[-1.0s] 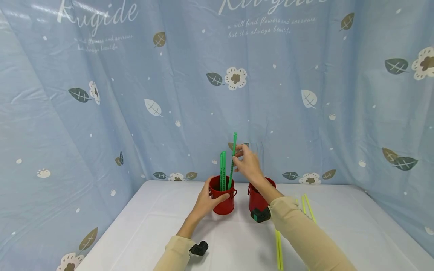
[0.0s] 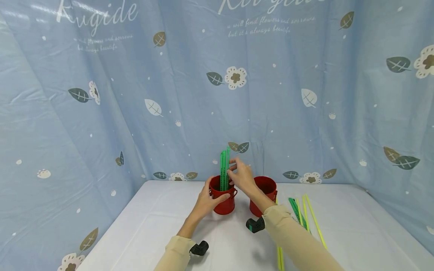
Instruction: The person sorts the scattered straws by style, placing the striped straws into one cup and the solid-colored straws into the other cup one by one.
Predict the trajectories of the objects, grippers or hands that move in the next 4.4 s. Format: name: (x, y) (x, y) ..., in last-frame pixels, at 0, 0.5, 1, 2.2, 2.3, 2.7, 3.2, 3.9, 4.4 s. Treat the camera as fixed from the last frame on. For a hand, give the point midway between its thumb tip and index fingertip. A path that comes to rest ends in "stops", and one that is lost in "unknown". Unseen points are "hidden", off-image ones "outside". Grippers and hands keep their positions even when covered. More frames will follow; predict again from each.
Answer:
right hand: (226, 168) (226, 170) (227, 170) (235, 169) (236, 169) (243, 173) (259, 182) (281, 185) (284, 199)

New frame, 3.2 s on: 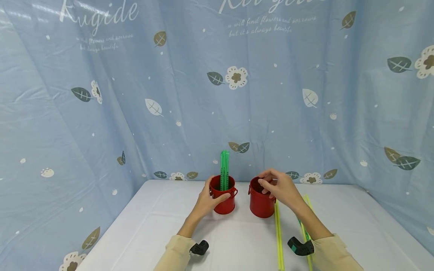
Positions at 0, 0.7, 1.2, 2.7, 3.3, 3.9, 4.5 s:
green striped straw: (296, 212) (296, 212) (296, 212) (306, 228) (305, 227) (303, 219) (305, 214)
right hand: (259, 181) (281, 185) (284, 199) (293, 214) (293, 213) (291, 204) (292, 194)

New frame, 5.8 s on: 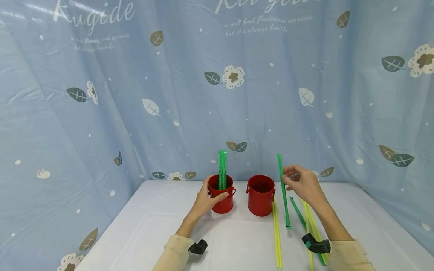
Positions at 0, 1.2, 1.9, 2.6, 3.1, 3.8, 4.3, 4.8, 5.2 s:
green striped straw: (283, 190) (251, 174) (240, 157) (233, 151) (230, 159) (228, 168) (226, 172) (224, 171) hidden
right hand: (283, 176) (250, 160) (240, 144) (234, 138) (231, 146) (228, 159) (227, 165) stops

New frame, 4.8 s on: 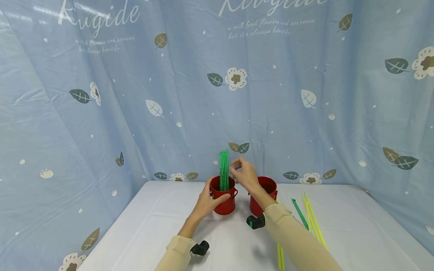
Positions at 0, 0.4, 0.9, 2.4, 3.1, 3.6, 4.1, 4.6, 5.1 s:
green striped straw: (302, 216) (302, 216) (302, 216) (302, 216) (302, 216) (302, 216) (302, 216) (302, 216) (313, 227)
right hand: (229, 167) (230, 169) (232, 173) (256, 196) (275, 189) (281, 197) (289, 202) (294, 206) (298, 211)

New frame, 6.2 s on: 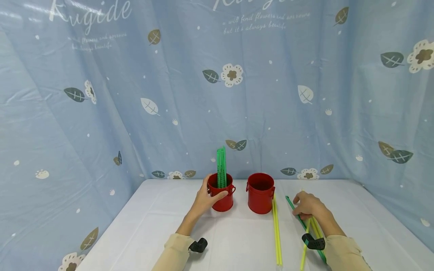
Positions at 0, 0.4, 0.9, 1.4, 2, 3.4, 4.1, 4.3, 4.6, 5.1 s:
green striped straw: (304, 227) (303, 225) (302, 221) (298, 216) (294, 206) (276, 190) (260, 189) (255, 188) (249, 181) (240, 161)
right hand: (296, 211) (296, 209) (295, 203) (293, 194) (292, 185) (277, 174) (262, 177) (256, 176) (250, 170) (241, 151)

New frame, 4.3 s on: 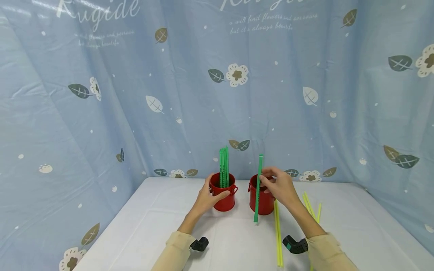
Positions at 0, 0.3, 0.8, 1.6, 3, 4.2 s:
green striped straw: (258, 189) (252, 182) (244, 162) (234, 155) (229, 171) (228, 170)
right hand: (259, 176) (253, 170) (245, 151) (234, 144) (229, 163) (235, 162)

